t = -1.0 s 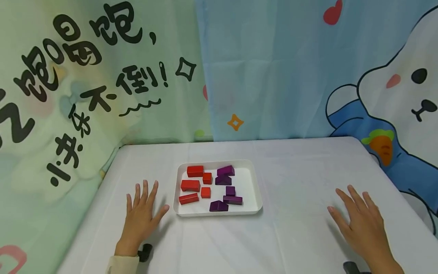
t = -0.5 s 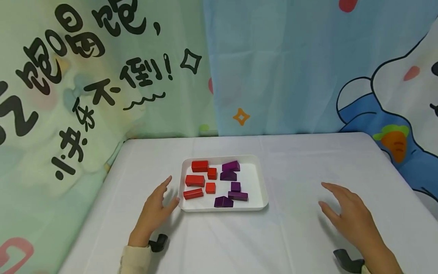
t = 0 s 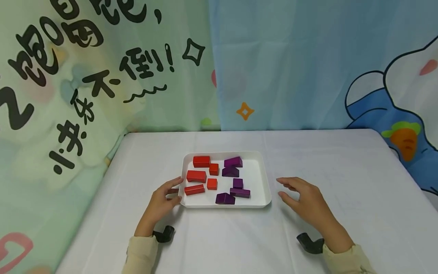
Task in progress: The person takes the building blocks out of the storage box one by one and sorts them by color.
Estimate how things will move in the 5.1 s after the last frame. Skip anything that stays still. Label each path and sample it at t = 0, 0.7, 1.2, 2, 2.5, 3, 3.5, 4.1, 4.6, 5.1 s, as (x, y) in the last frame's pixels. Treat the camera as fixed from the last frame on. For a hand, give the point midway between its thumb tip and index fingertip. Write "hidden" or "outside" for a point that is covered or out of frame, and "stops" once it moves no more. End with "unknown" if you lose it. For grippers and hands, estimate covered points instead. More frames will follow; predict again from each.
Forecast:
long purple rectangular block: (240, 193) (239, 192) (243, 190) (281, 157) stops
purple cube: (238, 183) (238, 183) (238, 183) (238, 183) (238, 183) (238, 183) (238, 183) (238, 183) (263, 179) (295, 156)
right hand: (289, 184) (257, 190) (258, 187) (294, 157) (293, 157) (281, 157) (254, 175) (250, 180) (274, 176) (303, 155)

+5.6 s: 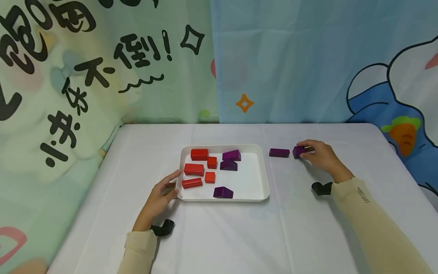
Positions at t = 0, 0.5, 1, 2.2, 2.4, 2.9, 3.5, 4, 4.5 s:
purple triangular block: (223, 193) (223, 193) (223, 193) (221, 186) (221, 186) (243, 171) (291, 147) (312, 146) (312, 152)
right hand: (308, 149) (305, 148) (281, 157) (237, 185) (237, 184) (259, 170) (303, 147) (324, 146) (324, 150)

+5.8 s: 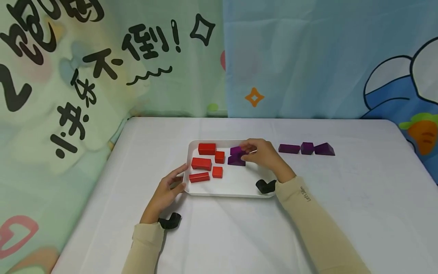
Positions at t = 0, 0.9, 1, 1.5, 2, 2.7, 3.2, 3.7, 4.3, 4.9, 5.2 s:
purple triangular block: (237, 161) (245, 150) (251, 149) (299, 143) (338, 140) (347, 152) stops
right hand: (254, 151) (260, 150) (265, 149) (310, 143) (349, 140) (357, 149) (337, 137) (285, 137) (259, 145) (256, 151) (259, 149)

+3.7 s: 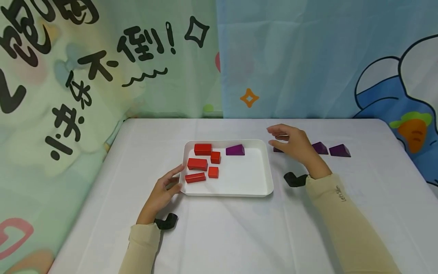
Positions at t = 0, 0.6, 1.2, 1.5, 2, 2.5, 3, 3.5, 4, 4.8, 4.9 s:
bright purple wedge block: (235, 150) (235, 150) (235, 153) (236, 151) (282, 145) (334, 146) (366, 148) (366, 153) stops
right hand: (280, 137) (255, 145) (252, 151) (254, 149) (296, 144) (344, 143) (377, 147) (377, 149) (346, 140) (272, 157) (265, 158)

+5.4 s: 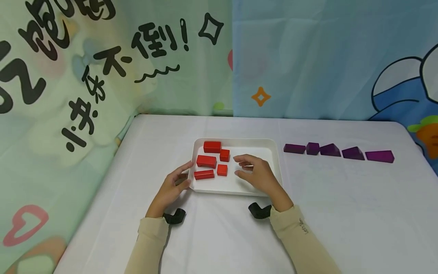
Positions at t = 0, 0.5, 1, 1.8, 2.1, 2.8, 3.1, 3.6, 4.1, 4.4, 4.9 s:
red cube: (222, 170) (222, 169) (229, 168) (287, 156) (295, 162) stops
red cube: (224, 155) (224, 155) (224, 155) (224, 155) (224, 155) (224, 155) (224, 155) (224, 155) (225, 156) (226, 153) (244, 149)
right hand: (248, 164) (238, 167) (243, 166) (297, 155) (305, 160) (301, 152) (281, 142) (250, 145) (240, 154) (241, 152) (258, 148)

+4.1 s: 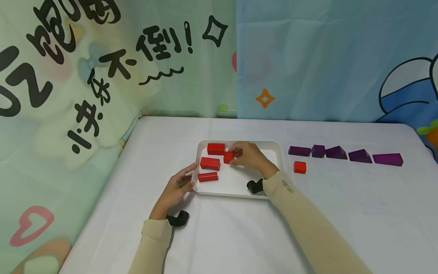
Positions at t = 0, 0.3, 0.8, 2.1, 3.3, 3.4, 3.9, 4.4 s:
red cube: (229, 158) (230, 155) (248, 152) (318, 167) stops
right hand: (244, 156) (244, 154) (262, 151) (329, 164) (283, 158) (275, 159) (243, 166) (228, 172)

